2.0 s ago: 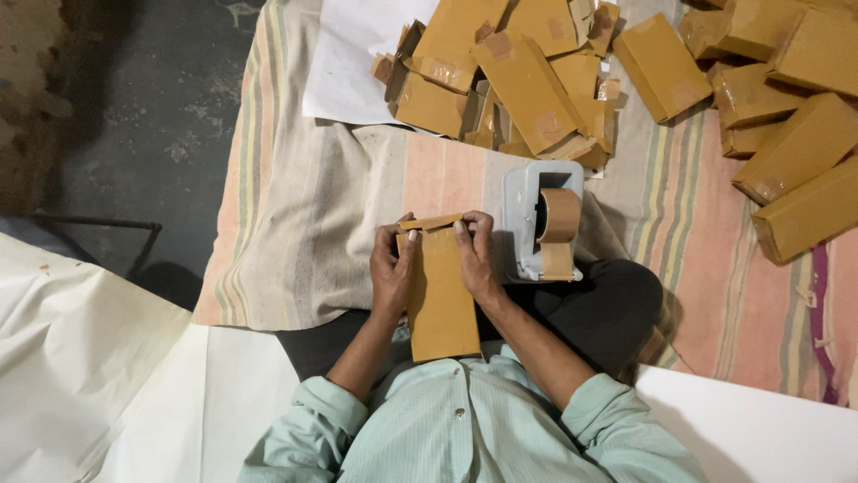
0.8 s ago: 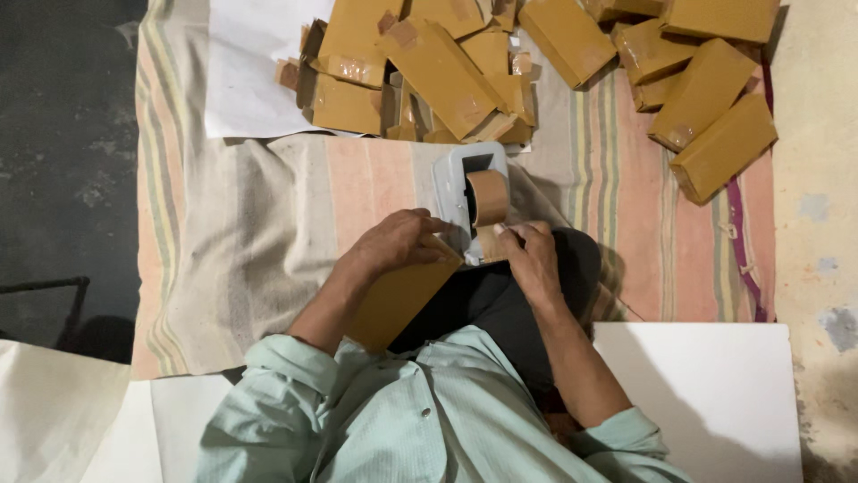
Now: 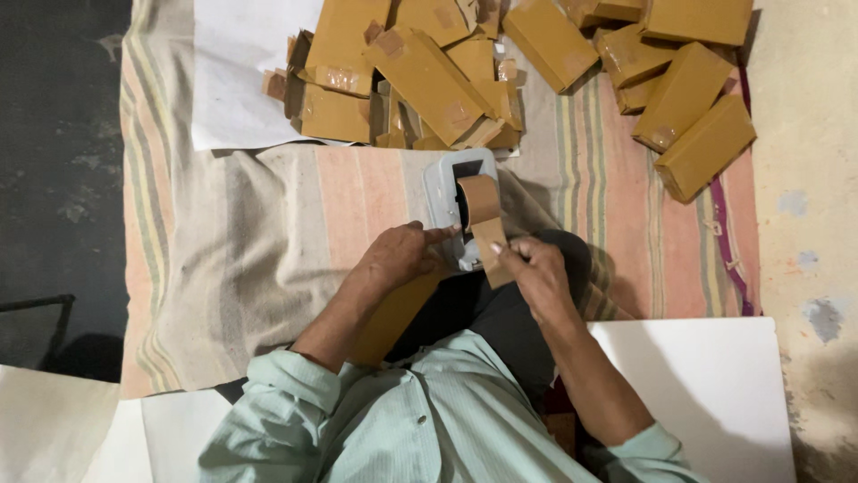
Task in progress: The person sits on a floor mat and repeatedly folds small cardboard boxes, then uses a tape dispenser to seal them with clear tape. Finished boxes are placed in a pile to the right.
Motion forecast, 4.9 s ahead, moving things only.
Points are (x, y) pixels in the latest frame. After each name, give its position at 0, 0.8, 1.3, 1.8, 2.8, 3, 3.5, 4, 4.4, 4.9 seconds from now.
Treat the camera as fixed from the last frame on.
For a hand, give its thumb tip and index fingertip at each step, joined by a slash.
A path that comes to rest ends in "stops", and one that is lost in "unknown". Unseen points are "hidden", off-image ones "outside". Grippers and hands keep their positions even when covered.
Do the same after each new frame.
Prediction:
small brown cardboard box: (394, 309) (396, 308) (391, 314) (345, 308) (350, 322) (359, 321) (367, 324) (348, 330) (345, 341) (335, 351)
strip of brown tape: (495, 258) (493, 292) (464, 302) (388, 296) (369, 313) (372, 313) (384, 343) (363, 333) (359, 331) hidden
left hand: (434, 265)/(456, 228) (435, 266)/(454, 229) (435, 267)/(446, 207) (369, 305)/(312, 263) (367, 332)/(305, 305) (369, 336)/(328, 297) (361, 349)/(355, 305) (354, 352)/(340, 299) (336, 356)/(335, 295) (322, 363)/(329, 295)
right hand: (499, 249)/(504, 262) (495, 286)/(496, 304) (464, 297)/(467, 311) (408, 286)/(403, 303) (380, 302)/(376, 313) (381, 304)/(373, 316) (378, 331)/(389, 343) (367, 338)/(364, 327) (366, 337)/(373, 332) (339, 320)/(341, 286)

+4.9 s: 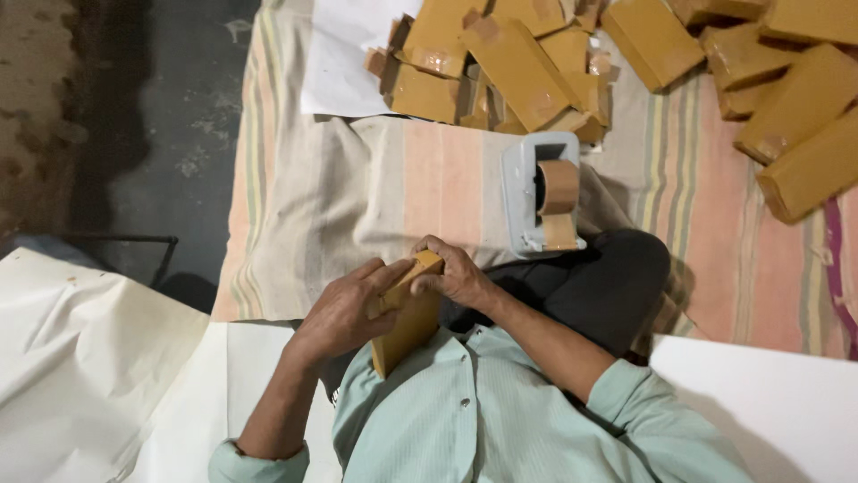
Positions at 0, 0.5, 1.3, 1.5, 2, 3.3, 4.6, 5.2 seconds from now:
small brown cardboard box: (406, 314) (401, 306) (412, 202) (418, 204) (422, 208) (416, 207) (407, 215) (407, 214)
left hand: (396, 319)/(410, 258) (407, 284)/(396, 256) (377, 197)/(345, 184) (384, 203)/(357, 181) (446, 255)/(452, 168) (459, 237)/(458, 168) (464, 238)/(463, 151) (463, 231)/(464, 159)
right hand: (412, 288)/(415, 259) (409, 287)/(411, 252) (442, 217)/(469, 169) (440, 223)/(474, 176) (449, 214)/(478, 181) (483, 204)/(477, 190) (479, 209)/(474, 211) (472, 206)/(468, 213)

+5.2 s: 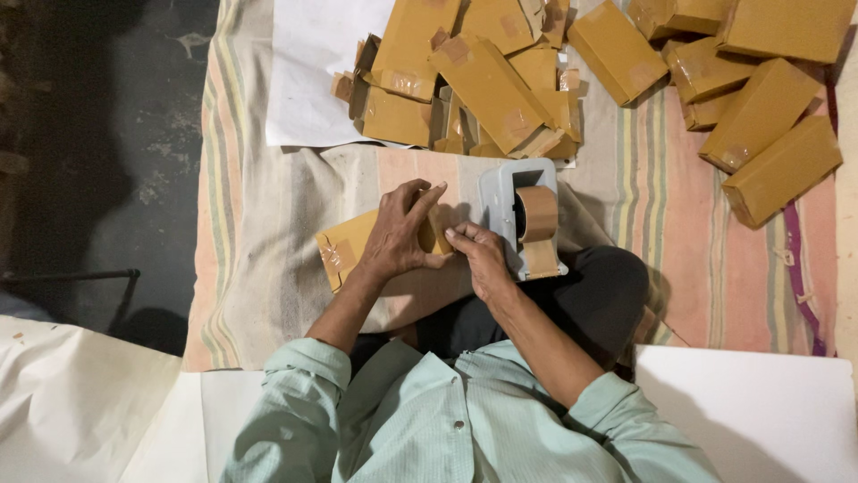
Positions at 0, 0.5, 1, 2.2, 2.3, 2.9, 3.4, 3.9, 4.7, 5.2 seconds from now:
small brown cardboard box: (382, 243) (377, 243) (397, 208) (396, 214) (400, 213) (397, 212) (399, 210) (400, 212) (399, 215) (398, 223)
left hand: (442, 260)/(440, 187) (447, 265)/(438, 183) (369, 222)/(327, 194) (395, 177)/(366, 145) (395, 181)/(361, 145) (407, 256)/(359, 217) (396, 215)/(355, 178) (413, 257)/(366, 172) (383, 258)/(369, 180) (367, 200)/(321, 172)
right hand: (449, 230)/(446, 236) (430, 234)/(438, 225) (452, 214)/(457, 220) (399, 236)/(432, 172) (396, 250)/(433, 173) (402, 255)/(431, 173) (408, 253)/(428, 177) (415, 248)/(455, 194) (433, 250)/(442, 202) (422, 212)/(454, 177)

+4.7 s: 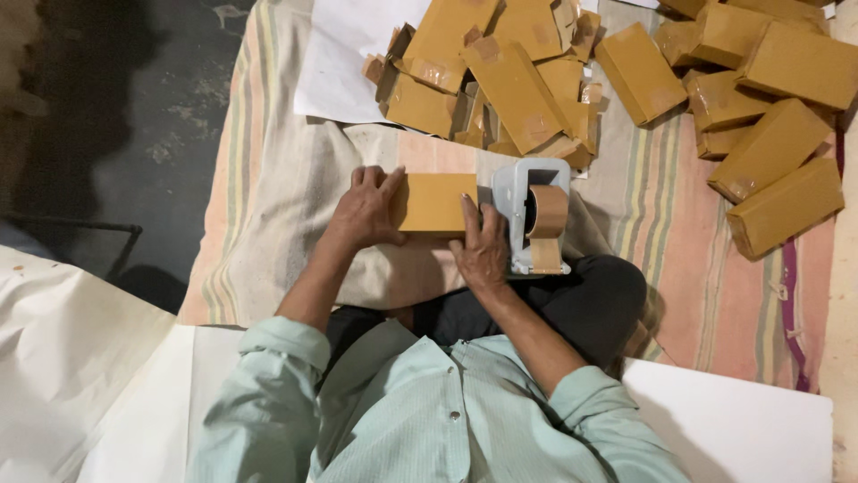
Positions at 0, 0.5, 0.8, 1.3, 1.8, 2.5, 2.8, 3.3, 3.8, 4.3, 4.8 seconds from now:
small brown cardboard box: (422, 204) (420, 212) (414, 214) (409, 211) (411, 208) (412, 207) (405, 239) (436, 292) (434, 250) (429, 238) (423, 235)
left hand: (400, 243)/(398, 167) (394, 186)/(353, 153) (398, 202)/(368, 168) (401, 193)/(363, 166) (417, 259)/(394, 174) (410, 254)/(396, 175) (397, 268)/(378, 203) (417, 321)/(433, 286) (361, 243)/(382, 246) (383, 207)/(365, 198) (361, 194)/(362, 196)
right hand: (450, 242)/(466, 196) (445, 204)/(479, 174) (422, 228)/(458, 178) (412, 251)/(441, 173) (415, 249)/(440, 183) (429, 240)/(441, 192) (440, 269)/(455, 245) (479, 285)/(489, 227) (490, 242)/(490, 242) (480, 237)/(478, 244) (481, 240)/(465, 244)

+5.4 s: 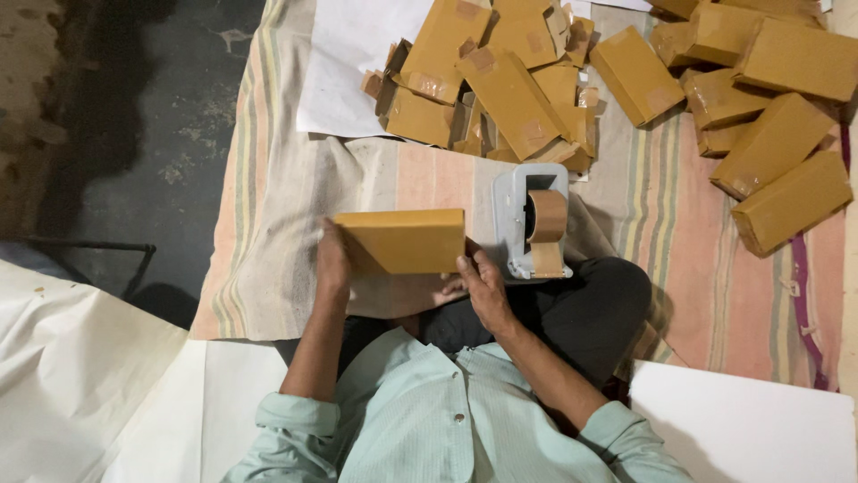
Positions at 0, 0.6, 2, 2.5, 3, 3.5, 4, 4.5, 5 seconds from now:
small brown cardboard box: (399, 241) (411, 238) (421, 233) (418, 234) (413, 233) (511, 151) (810, 140) stops
small brown cardboard box: (509, 103) (509, 103) (509, 103) (509, 103) (509, 103) (509, 103) (509, 103) (509, 103) (490, 116)
left hand: (323, 217)/(345, 219) (367, 242)/(357, 205) (384, 262)/(390, 202) (382, 270)/(380, 205) (376, 279)/(359, 209) (343, 271)/(337, 240) (370, 277)/(372, 258) (388, 231)/(382, 228) (390, 236)/(381, 235)
right hand: (463, 259)/(456, 239) (463, 232)/(463, 203) (401, 259)/(398, 195) (420, 259)/(449, 200) (465, 255)/(468, 258) (583, 192)/(564, 195) (647, 211)/(630, 201) (429, 271)/(417, 260) (493, 161)/(515, 115)

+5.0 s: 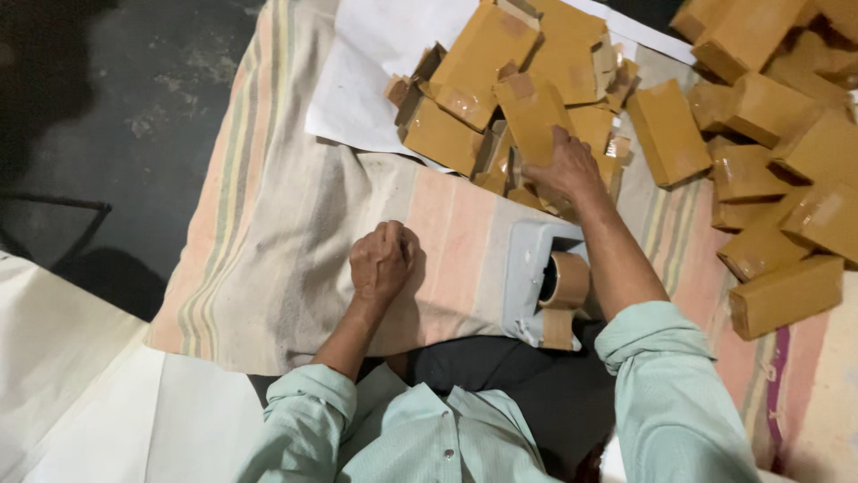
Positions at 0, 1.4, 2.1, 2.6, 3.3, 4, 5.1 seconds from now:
small brown cardboard box: (539, 127) (441, 287) (458, 307) (457, 306) (459, 310) (457, 318) (465, 249)
left hand: (405, 240)/(397, 239) (447, 286)/(470, 235) (432, 236)/(419, 206) (438, 238)/(407, 202) (443, 236)/(437, 224) (437, 229)/(434, 212) (429, 241)/(392, 199)
right hand: (524, 172)/(556, 125) (469, 214)/(454, 204) (480, 229)/(481, 205) (460, 231)/(462, 208) (481, 195)/(468, 198) (472, 222)/(465, 225) (491, 228)/(518, 206)

